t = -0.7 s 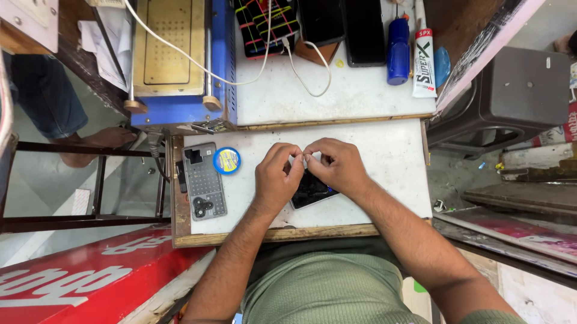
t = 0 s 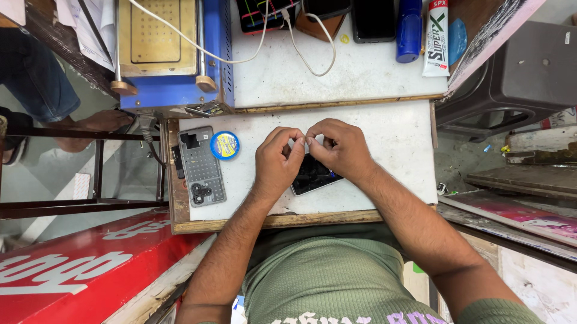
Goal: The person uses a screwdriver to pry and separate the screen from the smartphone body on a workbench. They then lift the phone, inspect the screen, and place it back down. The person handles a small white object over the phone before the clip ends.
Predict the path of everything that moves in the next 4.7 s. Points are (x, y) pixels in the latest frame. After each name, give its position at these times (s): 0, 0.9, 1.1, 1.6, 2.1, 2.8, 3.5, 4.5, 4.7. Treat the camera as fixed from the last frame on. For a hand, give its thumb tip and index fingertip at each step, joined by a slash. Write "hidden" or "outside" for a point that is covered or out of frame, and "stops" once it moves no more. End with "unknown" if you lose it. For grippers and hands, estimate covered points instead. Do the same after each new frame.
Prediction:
tiny white plastic piece: (306, 145) (306, 139) (306, 139) (301, 134) (304, 135) (307, 138) (306, 136) (313, 138) (311, 141)
right hand: (307, 139)/(307, 135) (307, 136)/(308, 132) (309, 135)/(309, 132) (310, 133)/(310, 119) (306, 133)/(304, 128) (311, 138)/(311, 135) (311, 134)/(311, 133) (313, 132)/(312, 131) (310, 137)/(312, 137)

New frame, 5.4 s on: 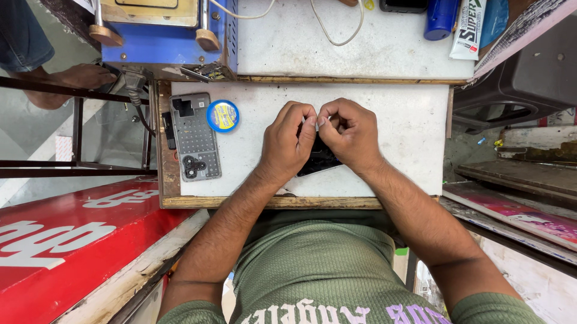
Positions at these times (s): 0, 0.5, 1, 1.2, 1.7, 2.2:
left hand: (317, 114)/(315, 111) (298, 105)/(298, 111) (290, 100)/(291, 102) (247, 123)/(251, 125) (333, 187)/(322, 154) (332, 204)/(334, 191)
right hand: (315, 112)/(317, 114) (325, 107)/(322, 111) (322, 113)/(321, 114) (351, 100)/(351, 104) (440, 123)/(435, 127) (362, 193)/(352, 197)

